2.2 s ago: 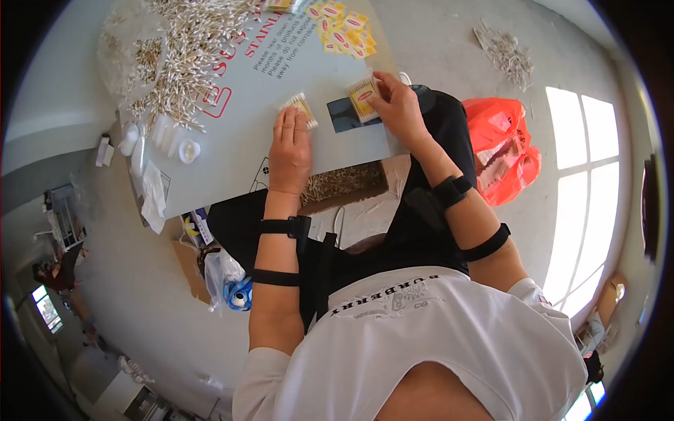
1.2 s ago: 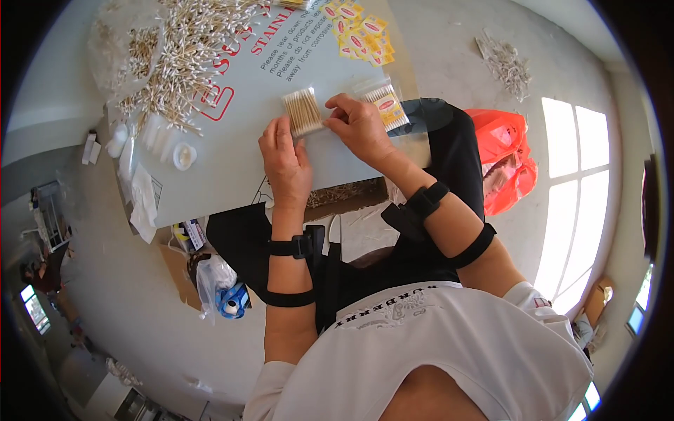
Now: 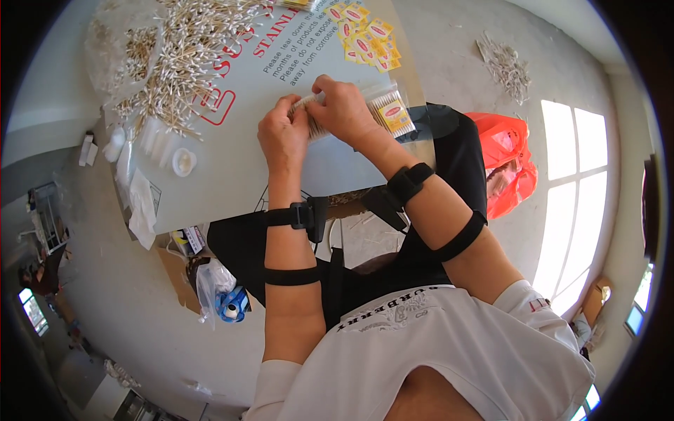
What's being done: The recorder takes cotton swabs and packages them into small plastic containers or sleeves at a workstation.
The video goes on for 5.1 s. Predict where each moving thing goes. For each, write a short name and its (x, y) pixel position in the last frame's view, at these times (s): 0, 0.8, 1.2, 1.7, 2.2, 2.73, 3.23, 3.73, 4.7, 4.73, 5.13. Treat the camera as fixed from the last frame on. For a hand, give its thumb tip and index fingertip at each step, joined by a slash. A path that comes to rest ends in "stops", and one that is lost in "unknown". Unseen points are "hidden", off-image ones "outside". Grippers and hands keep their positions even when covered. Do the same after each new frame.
left hand: (298, 108)/(297, 99) (292, 105)/(295, 107) (303, 125)/(290, 132) (305, 125)/(293, 132) (301, 118)/(290, 123) (332, 150)/(309, 112) (341, 143)/(305, 111) (345, 141)/(300, 112) (346, 148)/(318, 116) stops
right hand: (311, 104)/(317, 91) (310, 94)/(324, 94) (324, 126)/(341, 128) (321, 126)/(335, 130) (318, 125)/(334, 129) (314, 100)/(322, 97) (306, 94)/(317, 87) (315, 91)/(310, 89) (305, 103)/(308, 98) stops

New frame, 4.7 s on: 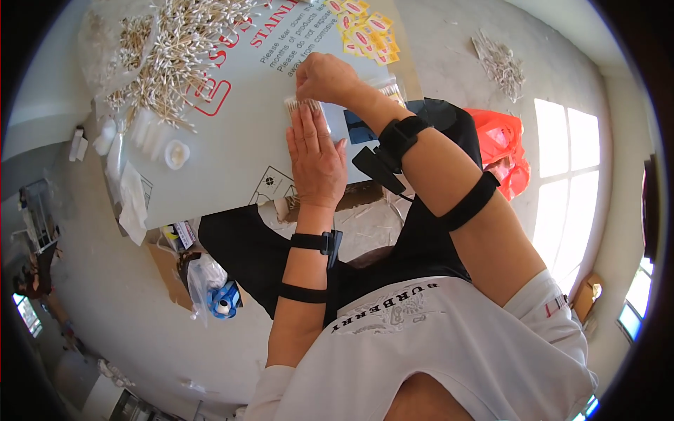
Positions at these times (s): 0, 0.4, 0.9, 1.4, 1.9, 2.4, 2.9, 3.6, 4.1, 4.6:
clear bag of cotton swabs with yellow label: (389, 94) (389, 94) (389, 94) (389, 94) (389, 94) (389, 94) (389, 94) (392, 101) (389, 105) (384, 78)
left hand: (342, 140)/(316, 107) (344, 140)/(320, 107) (352, 140)/(318, 108) (293, 141)/(279, 116) (299, 108)/(300, 86) (293, 97)/(291, 94) (290, 102)/(286, 102) (331, 149)/(315, 103) (356, 134)/(342, 101) (371, 98)/(358, 83)
right hand: (301, 95)/(304, 89) (299, 98)/(305, 89) (294, 104)/(305, 87) (326, 111)/(337, 114) (313, 135)/(324, 99) (304, 87)/(308, 81) (303, 92)/(310, 88) (381, 124)/(385, 123) (382, 114)/(396, 100) (371, 106)/(366, 89)

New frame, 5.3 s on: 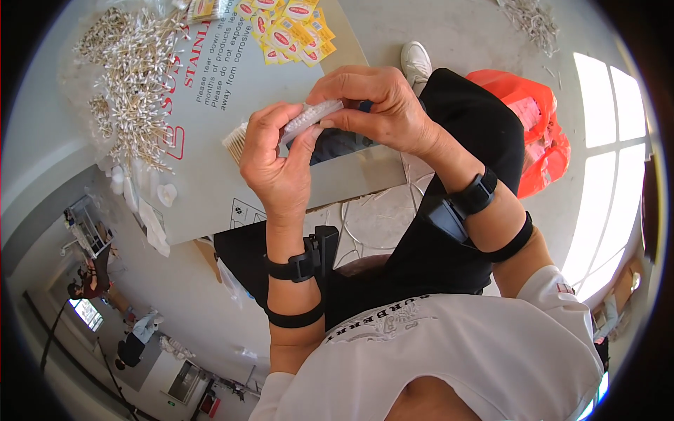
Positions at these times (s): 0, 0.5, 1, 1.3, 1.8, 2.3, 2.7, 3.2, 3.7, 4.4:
clear bag of cotton swabs with yellow label: (240, 143) (240, 143) (252, 150) (262, 138) (282, 143) (282, 147) (282, 150) (282, 151) (282, 153) (292, 141)
clear bag of cotton swabs with yellow label: (311, 119) (313, 118) (297, 84) stops
left hand: (318, 125)/(299, 108) (313, 128)/(302, 112) (248, 139)/(227, 140) (270, 138)/(251, 133) (297, 150)/(272, 130) (293, 157)/(275, 140) (294, 157)/(279, 141) (293, 157)/(277, 143) (291, 157)/(280, 143) (289, 164)/(283, 139)
right hand: (332, 122)/(317, 103) (332, 119)/(318, 105) (313, 80)/(320, 47) (299, 130)/(296, 104) (300, 144)/(285, 124) (301, 151)/(287, 133) (302, 155)/(290, 135) (300, 156)/(291, 137) (305, 155)/(294, 137) (299, 122)/(294, 106)

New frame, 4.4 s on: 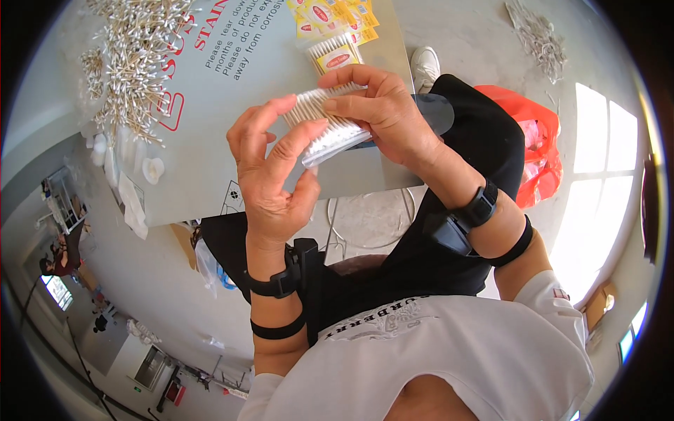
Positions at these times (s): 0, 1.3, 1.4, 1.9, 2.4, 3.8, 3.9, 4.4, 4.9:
clear bag of cotton swabs with yellow label: (325, 122) (305, 132) (306, 133) (307, 141) (314, 137) (277, 97) (277, 97) (301, 91) (349, 82)
clear bag of cotton swabs with yellow label: (337, 60) (337, 60) (337, 60) (337, 60) (337, 60) (343, 75) (346, 77) (341, 75) (359, 61)
left hand: (311, 148)/(314, 118) (312, 133)/(303, 123) (313, 133)/(304, 125) (314, 145)/(303, 135) (303, 149)/(303, 130) (321, 117)/(313, 87) (274, 110)/(255, 90) (305, 94)/(267, 83) (331, 96)/(318, 76)
right hand: (327, 104)/(321, 88) (327, 139)/(318, 118) (327, 140)/(318, 120) (330, 147)/(321, 125) (330, 146)/(326, 132) (349, 74)/(361, 56) (349, 78)/(359, 64) (346, 74)/(351, 67) (349, 89)/(341, 68)

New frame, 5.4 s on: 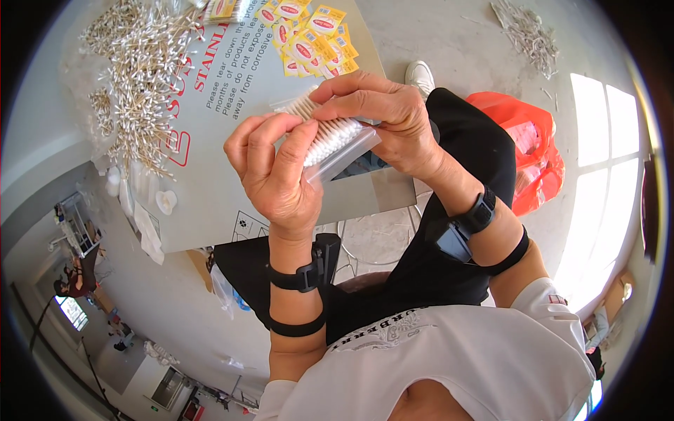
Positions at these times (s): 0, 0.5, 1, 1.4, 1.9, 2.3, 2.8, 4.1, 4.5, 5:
clear bag of cotton swabs with yellow label: (326, 137) (302, 126) (273, 129) (285, 135) (298, 152) (308, 162) (301, 166) (301, 199) (295, 193) (295, 195)
clear bag of cotton swabs with yellow label: (342, 106) (344, 113) (336, 103) (340, 102) (340, 91) stops
left hand: (314, 141)/(311, 122) (317, 135)/(289, 134) (298, 136)/(273, 121) (307, 139)/(283, 120) (318, 151)/(294, 133) (301, 147)/(294, 142) (281, 152)/(285, 152) (306, 182)/(302, 191) (305, 175)/(302, 185) (302, 176)/(297, 188)
right hand: (338, 137)/(321, 111) (343, 112)/(361, 108) (334, 125)/(329, 104) (335, 125)/(330, 106) (325, 134)/(323, 111) (323, 139)/(328, 138) (324, 143)/(327, 140) (305, 176)/(315, 177) (300, 167)/(311, 171) (301, 165)/(312, 169)

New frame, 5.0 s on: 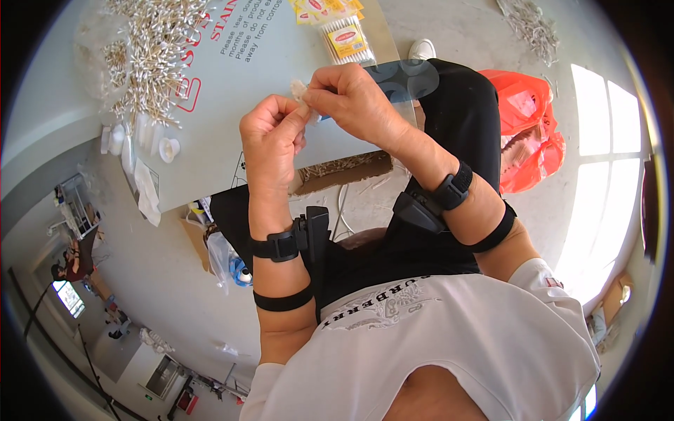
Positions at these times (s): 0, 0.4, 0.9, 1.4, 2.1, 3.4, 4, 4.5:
clear bag of cotton swabs with yellow label: (302, 97) (299, 104) (297, 103) (291, 105) (288, 106) (295, 110) (295, 107) (289, 108)
left hand: (308, 106)/(302, 118) (291, 112)/(289, 117) (283, 122)/(284, 112) (279, 121)/(281, 117) (269, 126)/(271, 121) (205, 85)/(201, 87) (253, 156)/(253, 153) (179, 101)/(179, 94)
right hand: (307, 97)/(317, 104) (310, 101)/(320, 111) (301, 109)/(309, 115) (293, 116)/(303, 121) (294, 116)/(302, 119) (303, 115)/(314, 122) stops

